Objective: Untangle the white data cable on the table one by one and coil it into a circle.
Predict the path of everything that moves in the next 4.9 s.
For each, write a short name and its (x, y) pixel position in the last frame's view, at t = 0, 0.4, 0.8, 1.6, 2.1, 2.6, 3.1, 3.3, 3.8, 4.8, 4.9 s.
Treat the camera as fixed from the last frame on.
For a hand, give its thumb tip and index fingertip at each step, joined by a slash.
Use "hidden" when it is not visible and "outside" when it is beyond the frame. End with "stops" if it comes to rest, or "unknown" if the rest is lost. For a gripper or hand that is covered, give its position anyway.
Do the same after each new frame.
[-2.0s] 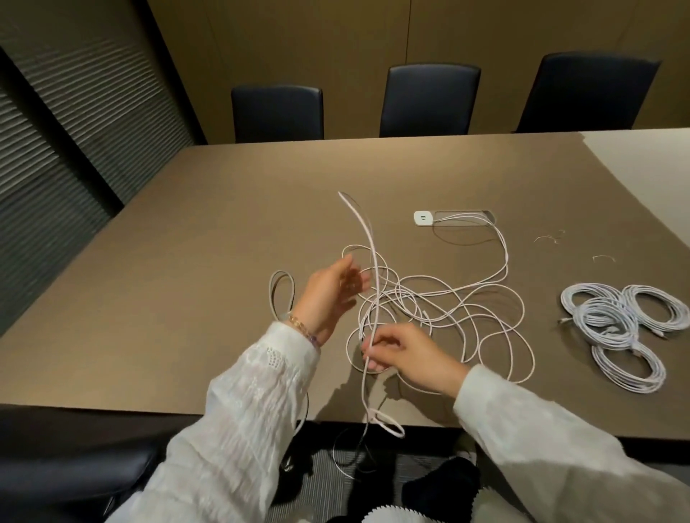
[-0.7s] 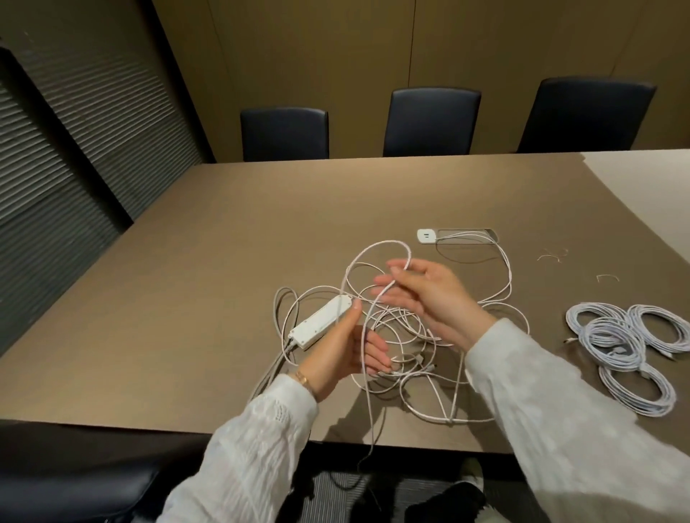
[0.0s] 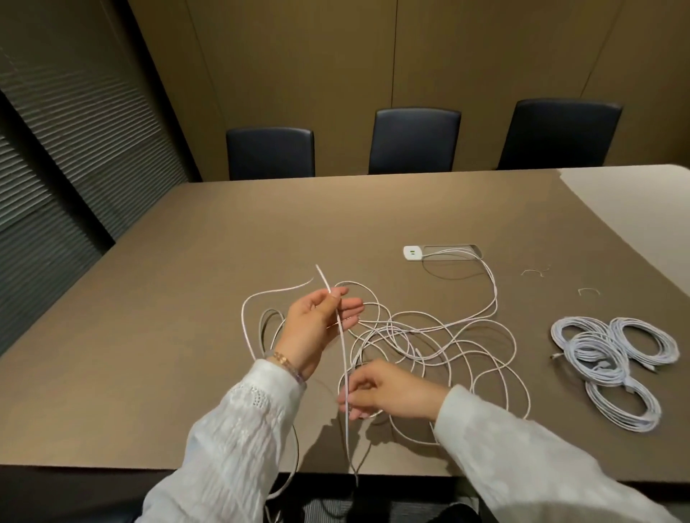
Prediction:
white data cable: (343, 345) (370, 298) (341, 348) (376, 297) (338, 299) (353, 267) (342, 309) (345, 314) (349, 308) (350, 315) (343, 302)
left hand: (339, 290)/(350, 291) (357, 342)/(373, 376) (338, 304)/(349, 308) (327, 354)/(341, 365) (323, 327)/(328, 345) (307, 339)/(310, 350) (337, 326)/(349, 322) (355, 331)/(357, 340) (337, 282)/(345, 297) (285, 283)/(276, 305) (291, 286)/(286, 308)
right hand: (347, 396)/(344, 399) (391, 266)/(385, 268) (359, 403)/(341, 381) (427, 260)/(436, 268) (360, 291)/(359, 306) (420, 230)/(414, 247) (353, 315)/(353, 313) (353, 319)/(348, 312) (354, 304)/(349, 317) (390, 307)/(402, 312) (390, 286)/(385, 296)

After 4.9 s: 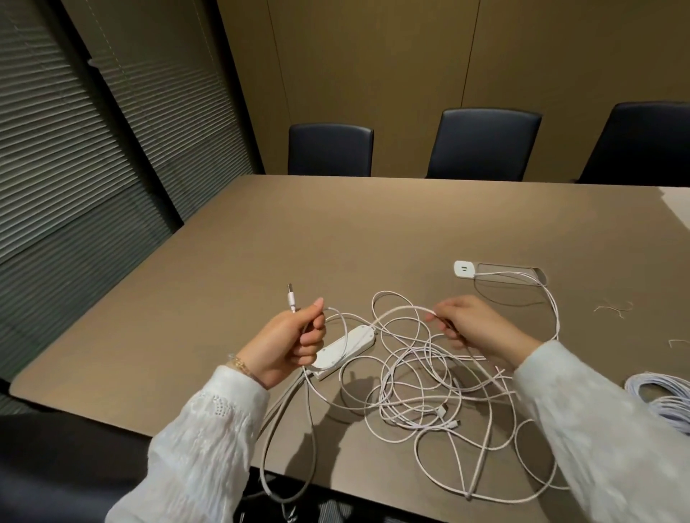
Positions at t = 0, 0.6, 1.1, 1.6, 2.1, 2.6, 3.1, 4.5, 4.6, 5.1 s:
white data cable: (377, 324) (343, 340) (371, 327) (373, 337) (384, 329) (347, 314) (320, 325) (350, 323) stops
left hand: (324, 300)/(316, 324) (343, 282)/(331, 315) (351, 291)/(358, 317) (337, 275)/(364, 319) (358, 285)/(357, 315) (313, 247)/(308, 276) (272, 270)/(271, 299) (317, 275)/(332, 300) (317, 274)/(325, 303) (310, 272)/(320, 301)
right hand: (431, 312)/(424, 322) (329, 355)/(344, 350) (394, 306)/(382, 302) (389, 308)/(384, 308) (391, 280)/(385, 281) (366, 367)/(363, 367) (433, 312)/(447, 317) (364, 333)/(374, 356) (363, 329)/(383, 361) (358, 322)/(355, 311)

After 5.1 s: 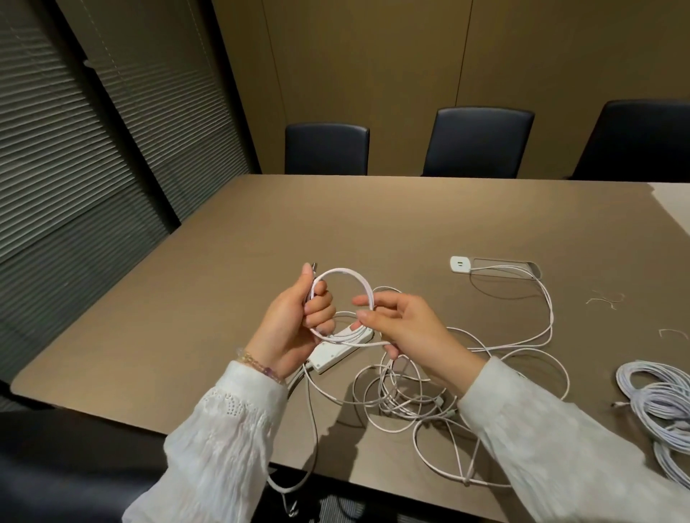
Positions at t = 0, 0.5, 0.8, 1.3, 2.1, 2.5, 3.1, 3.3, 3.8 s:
white data cable: (345, 313) (308, 309) (294, 311) (330, 302) (325, 296) (340, 301) (286, 285) (291, 293) (339, 282)
left hand: (310, 263)/(320, 291) (263, 249)/(265, 272) (249, 257)/(256, 278) (296, 265)/(311, 286) (283, 260)/(298, 280) (306, 259)/(319, 284) (227, 241)/(243, 262) (242, 248)/(256, 270) (306, 254)/(318, 286)
right hand: (357, 311)/(354, 300) (382, 349)/(402, 356) (413, 297)/(429, 298) (343, 293)/(353, 299) (329, 322)/(327, 328) (357, 291)/(375, 306) (395, 309)/(398, 320) (386, 291)/(383, 299) (318, 305)/(317, 310)

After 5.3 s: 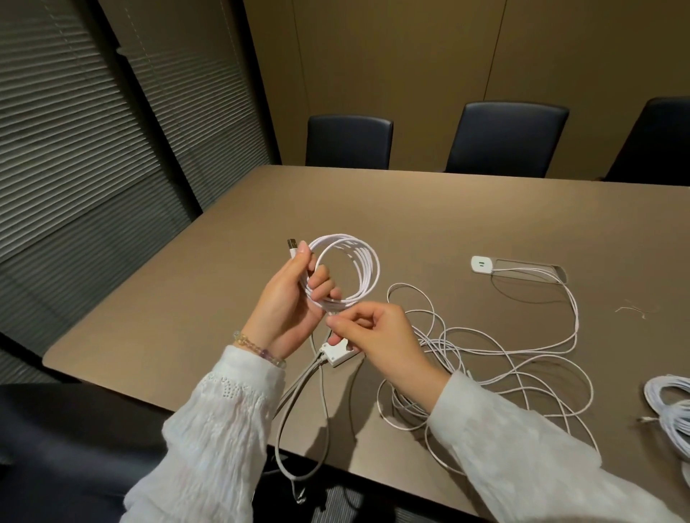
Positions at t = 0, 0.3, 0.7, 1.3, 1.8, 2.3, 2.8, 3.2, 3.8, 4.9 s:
white data cable: (347, 275) (348, 288) (354, 297) (304, 279) (337, 283) (327, 272) (344, 275) (308, 244) (313, 280) (372, 290)
left hand: (307, 242)/(312, 267) (319, 251)/(330, 268) (327, 264)/(314, 286) (270, 241)/(261, 265) (317, 251)/(327, 273) (292, 244)/(302, 265) (310, 239)/(311, 269) (266, 214)/(270, 238) (280, 238)/(280, 265) (358, 275)/(343, 296)
right hand: (327, 319)/(331, 328) (373, 279)/(377, 270) (367, 294)/(361, 278) (412, 296)/(422, 327) (350, 278)/(355, 285) (339, 302)/(331, 306) (360, 279)/(364, 311) (324, 397)/(319, 401) (383, 288)/(377, 296) (340, 321)/(324, 304)

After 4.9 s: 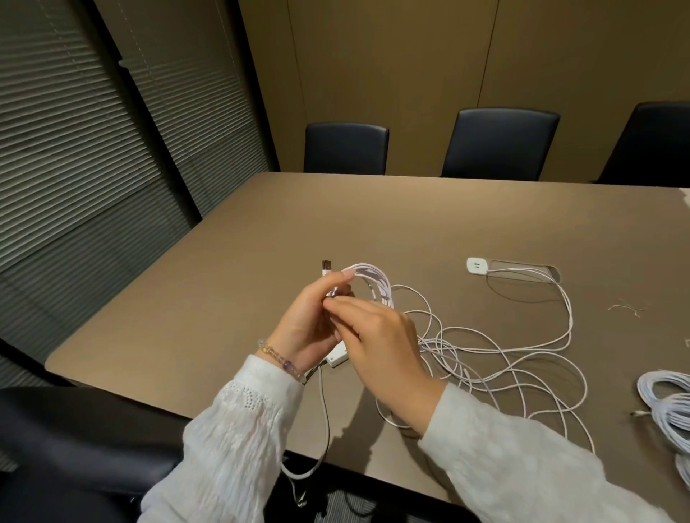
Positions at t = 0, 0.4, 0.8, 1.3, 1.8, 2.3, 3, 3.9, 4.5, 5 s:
white data cable: (367, 286) (343, 282) (331, 309) (370, 310) (362, 283) (341, 255) (355, 285) (353, 210) (371, 189) (401, 156)
left hand: (353, 271)/(339, 291) (316, 251)/(308, 281) (318, 272)/(296, 289) (363, 284)/(365, 310) (361, 274)/(361, 287) (318, 219)/(314, 234) (354, 245)/(367, 274) (319, 179)/(328, 197) (338, 164)/(349, 178) (357, 141)/(370, 153)
right hand: (336, 315)/(321, 299) (346, 336)/(354, 327) (396, 341)/(436, 343) (375, 303)/(360, 301) (350, 311)/(381, 303) (383, 345)/(391, 369) (361, 283)/(362, 275) (404, 311)/(406, 314) (461, 214)/(450, 207) (539, 96)/(531, 84)

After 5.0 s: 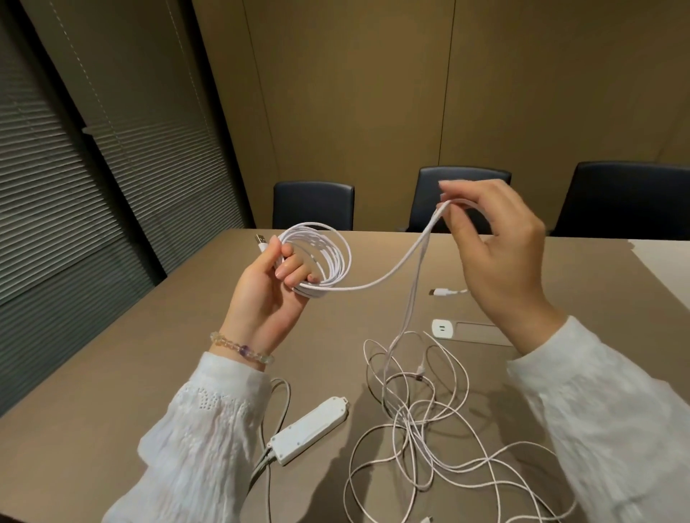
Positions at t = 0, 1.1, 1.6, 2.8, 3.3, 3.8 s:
white data cable: (318, 259) (358, 335) (356, 294) (346, 341) (335, 301) (304, 266)
left hand: (278, 237)/(288, 253) (362, 299)/(372, 323) (323, 271)/(334, 289) (341, 299)/(360, 324) (300, 277)/(308, 293) (267, 234)/(281, 255)
right hand: (450, 204)/(442, 190) (362, 320)/(364, 307) (367, 370)/(371, 354) (336, 334)/(341, 322) (337, 385)/(337, 367) (383, 336)/(380, 342)

